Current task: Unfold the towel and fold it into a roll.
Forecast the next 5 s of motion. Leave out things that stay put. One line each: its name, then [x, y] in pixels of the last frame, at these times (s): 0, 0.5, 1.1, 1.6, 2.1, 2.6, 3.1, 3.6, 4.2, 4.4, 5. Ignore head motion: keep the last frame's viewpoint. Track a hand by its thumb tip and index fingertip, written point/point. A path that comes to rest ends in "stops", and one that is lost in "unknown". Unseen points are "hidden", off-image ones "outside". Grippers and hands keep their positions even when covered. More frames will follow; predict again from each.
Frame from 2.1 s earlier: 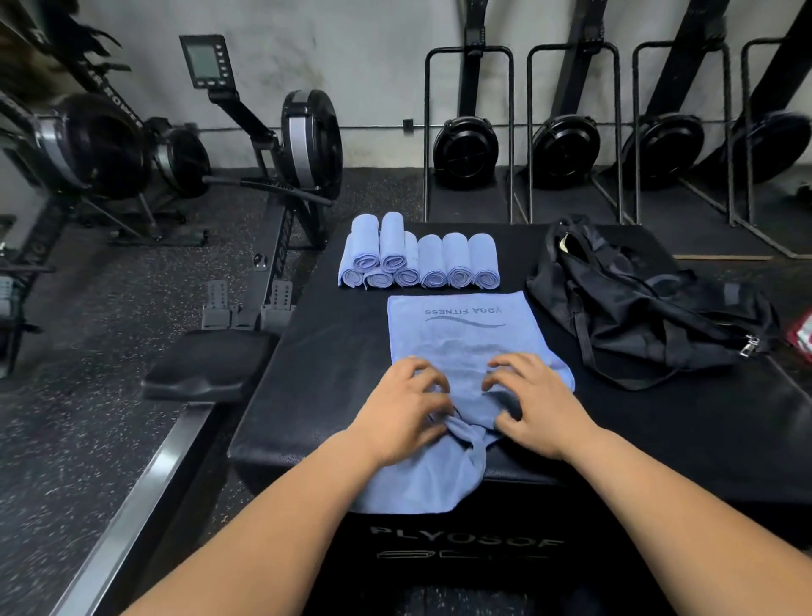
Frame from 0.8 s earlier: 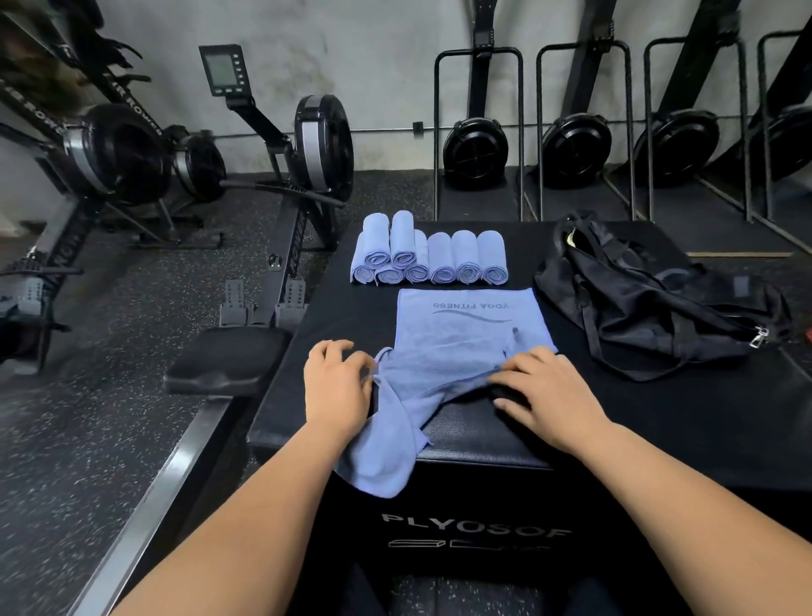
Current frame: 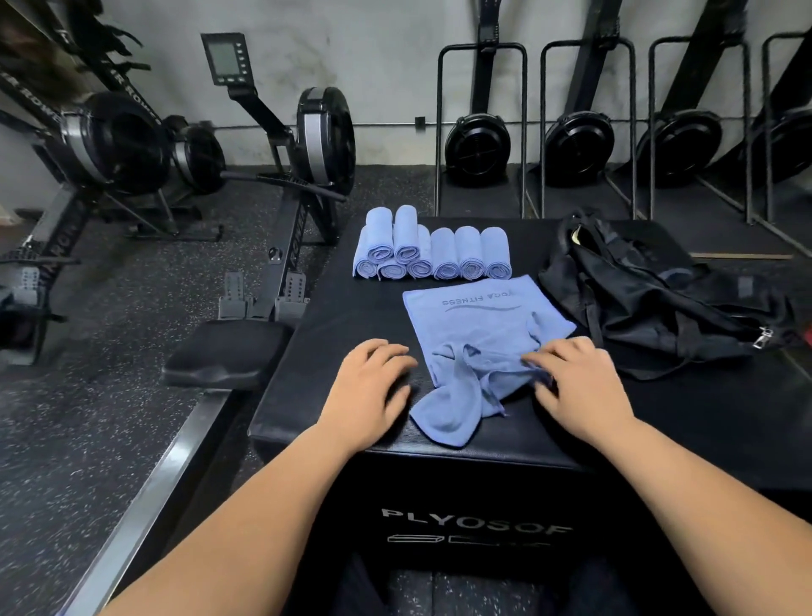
light blue towel: [482, 353] [483, 350] [492, 337] [493, 335] [485, 355] [473, 384] [475, 370] [471, 374] [468, 382] [468, 377] [472, 371]
left hand: [405, 388]/[411, 367] [443, 395]/[444, 396] [440, 367]/[431, 365] [460, 361]/[458, 356] [429, 382]/[428, 374] [401, 375]/[402, 379] [395, 323]/[399, 332] [396, 305]/[400, 311] [399, 316]/[396, 318] [395, 313]/[395, 315] [398, 309]/[397, 311]
right hand: [538, 390]/[533, 364] [521, 376]/[512, 369] [564, 355]/[574, 364] [549, 347]/[548, 341] [539, 370]/[547, 367] [539, 378]/[551, 389] [561, 321]/[560, 329] [535, 308]/[534, 311] [535, 314]/[536, 315] [538, 307]/[540, 309] [537, 305]/[542, 306]

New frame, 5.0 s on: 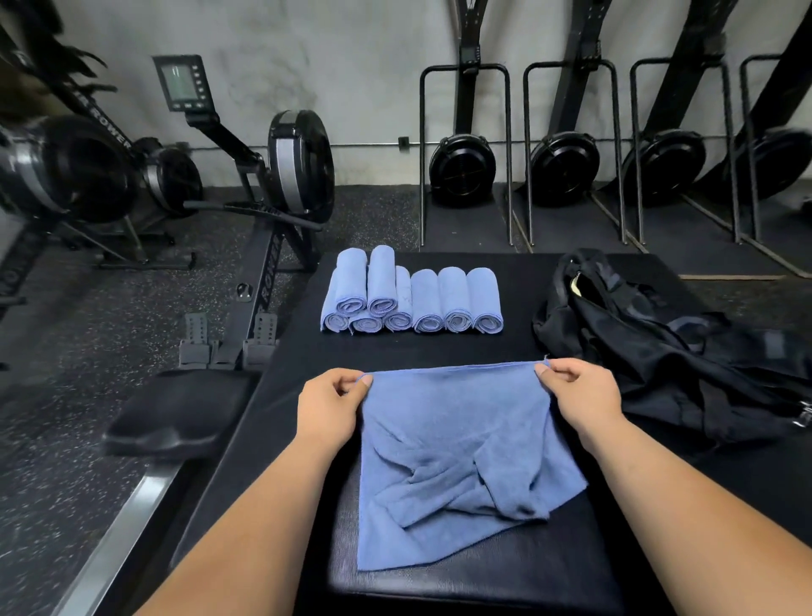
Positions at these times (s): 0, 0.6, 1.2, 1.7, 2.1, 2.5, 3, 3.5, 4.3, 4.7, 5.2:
light blue towel: [459, 457] [459, 376] [476, 377] [450, 375] [435, 385] [447, 513] [449, 504] [443, 473] [446, 469] [445, 472] [443, 483]
left hand: [368, 379]/[367, 383] [324, 301]/[320, 303] [264, 209]/[258, 220] [241, 199]/[231, 215] [195, 212]/[206, 222] [270, 309]/[266, 316] [329, 372]/[334, 382] [412, 448]/[389, 404] [416, 508]/[400, 447] [443, 536]/[425, 465] [443, 540]/[427, 470]
right hand: [536, 369]/[541, 369] [599, 301]/[608, 297] [679, 188]/[696, 187] [653, 216]/[685, 217] [724, 215]/[715, 215] [625, 309]/[637, 306] [564, 371]/[568, 372] [479, 442]/[501, 404] [507, 479]/[518, 433] [582, 531]/[570, 515] [560, 585]/[555, 525]

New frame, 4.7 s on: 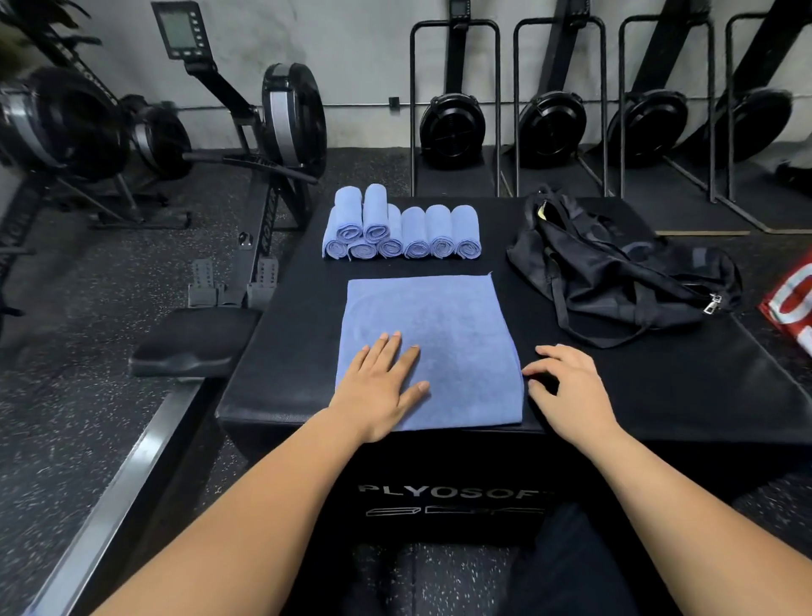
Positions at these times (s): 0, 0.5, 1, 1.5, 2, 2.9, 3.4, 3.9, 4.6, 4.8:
left hand: [426, 383]/[413, 344] [427, 389]/[415, 347] [427, 390]/[414, 348] [427, 390]/[415, 348] [427, 391]/[415, 349] [358, 433]/[368, 401] [335, 405]/[340, 400] [330, 399]/[336, 406] [330, 328]/[328, 322] [334, 317]/[345, 313]
right hand: [533, 386]/[524, 376] [511, 410]/[511, 378] [531, 394]/[532, 406] [520, 425]/[540, 429] [535, 411]/[540, 398] [506, 426]/[501, 390] [530, 419]/[526, 409] [543, 400]/[540, 394] [539, 331]/[525, 324] [533, 316]/[517, 303]

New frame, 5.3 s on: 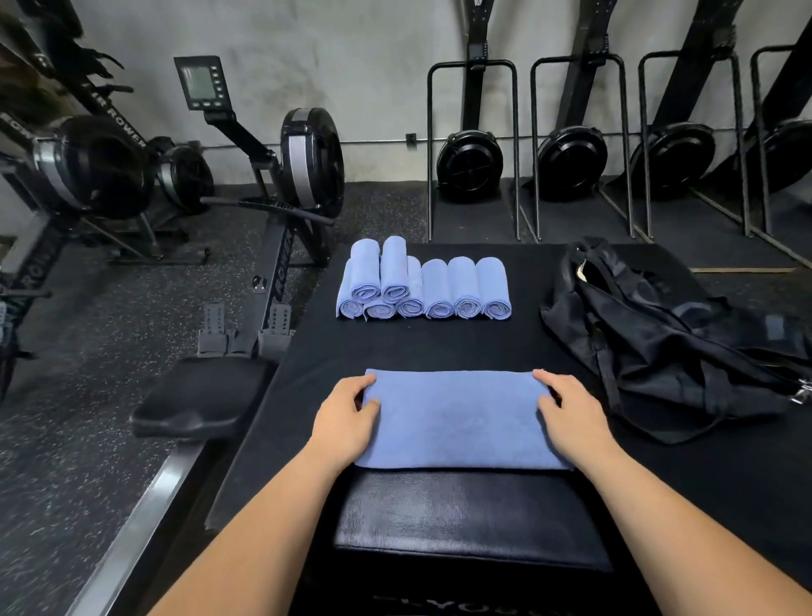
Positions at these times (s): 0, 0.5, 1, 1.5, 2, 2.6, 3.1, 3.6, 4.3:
light blue towel: [459, 419] [457, 418] [459, 415] [451, 418] [459, 434] [489, 424] [481, 430] [464, 422] [467, 425]
left hand: [373, 400]/[371, 377] [371, 408]/[367, 382] [428, 405]/[423, 374] [424, 417]/[399, 375] [394, 434]/[368, 395] [397, 436]/[381, 399] [404, 441]/[387, 401] [426, 472]/[423, 422] [430, 482]/[436, 470]
right hand: [547, 401]/[537, 376] [543, 399]/[535, 370] [480, 398]/[482, 379] [474, 413]/[478, 373] [481, 440]/[497, 397] [451, 424]/[477, 399] [427, 425]/[449, 395] [443, 439]/[451, 396] [502, 509]/[503, 483]

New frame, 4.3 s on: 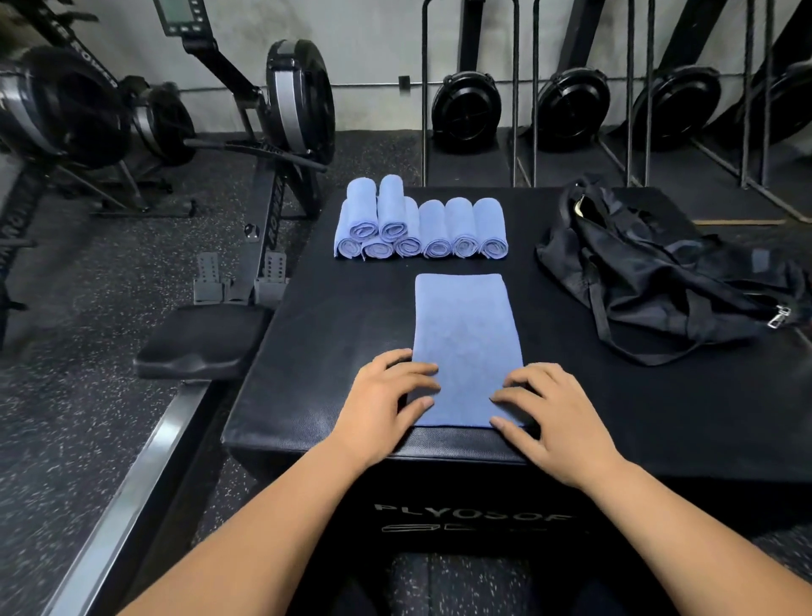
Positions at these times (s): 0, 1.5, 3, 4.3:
left hand: [430, 399]/[436, 389] [423, 390]/[414, 390] [420, 381]/[412, 385] [420, 380]/[415, 389]
right hand: [497, 420]/[498, 398] [517, 396]/[530, 399] [519, 385]/[532, 389] [523, 382]/[528, 385]

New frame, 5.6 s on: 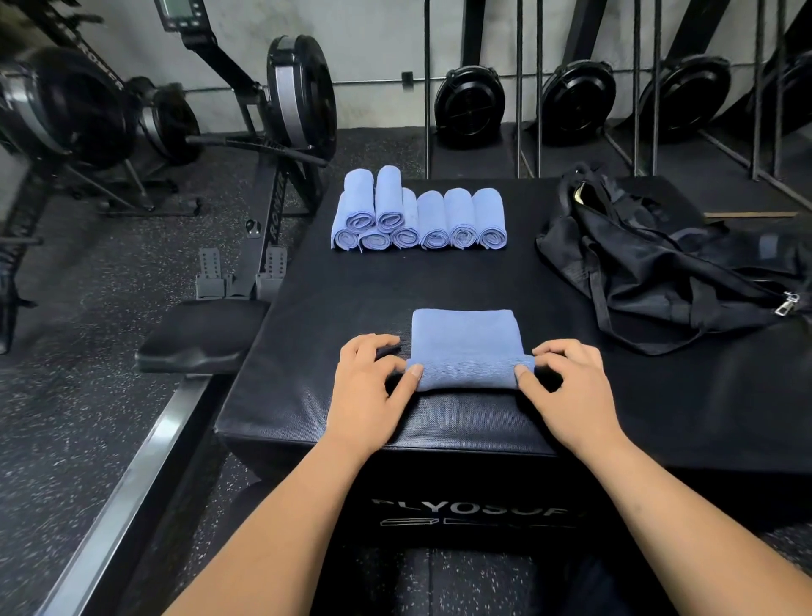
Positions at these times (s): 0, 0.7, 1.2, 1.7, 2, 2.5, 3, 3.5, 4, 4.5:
light blue towel: [467, 354] [467, 346] [470, 368] [471, 366] [471, 359] [466, 355] [441, 354] [433, 324] [430, 276] [425, 211]
left hand: [414, 367]/[407, 380] [420, 378]/[411, 345] [415, 367]/[409, 374] [417, 355]/[420, 350] [425, 350]/[422, 338] [417, 336]/[386, 315] [445, 357]/[391, 309] [433, 326]/[381, 283] [417, 296]/[393, 253] [402, 289]/[375, 255]
right hand: [520, 371]/[527, 377] [510, 382]/[520, 345] [521, 370]/[531, 385] [524, 364]/[519, 358] [519, 364]/[518, 356] [499, 365]/[497, 344] [453, 378]/[449, 364] [442, 354]/[452, 296] [443, 304]/[444, 257] [431, 230]/[434, 199]

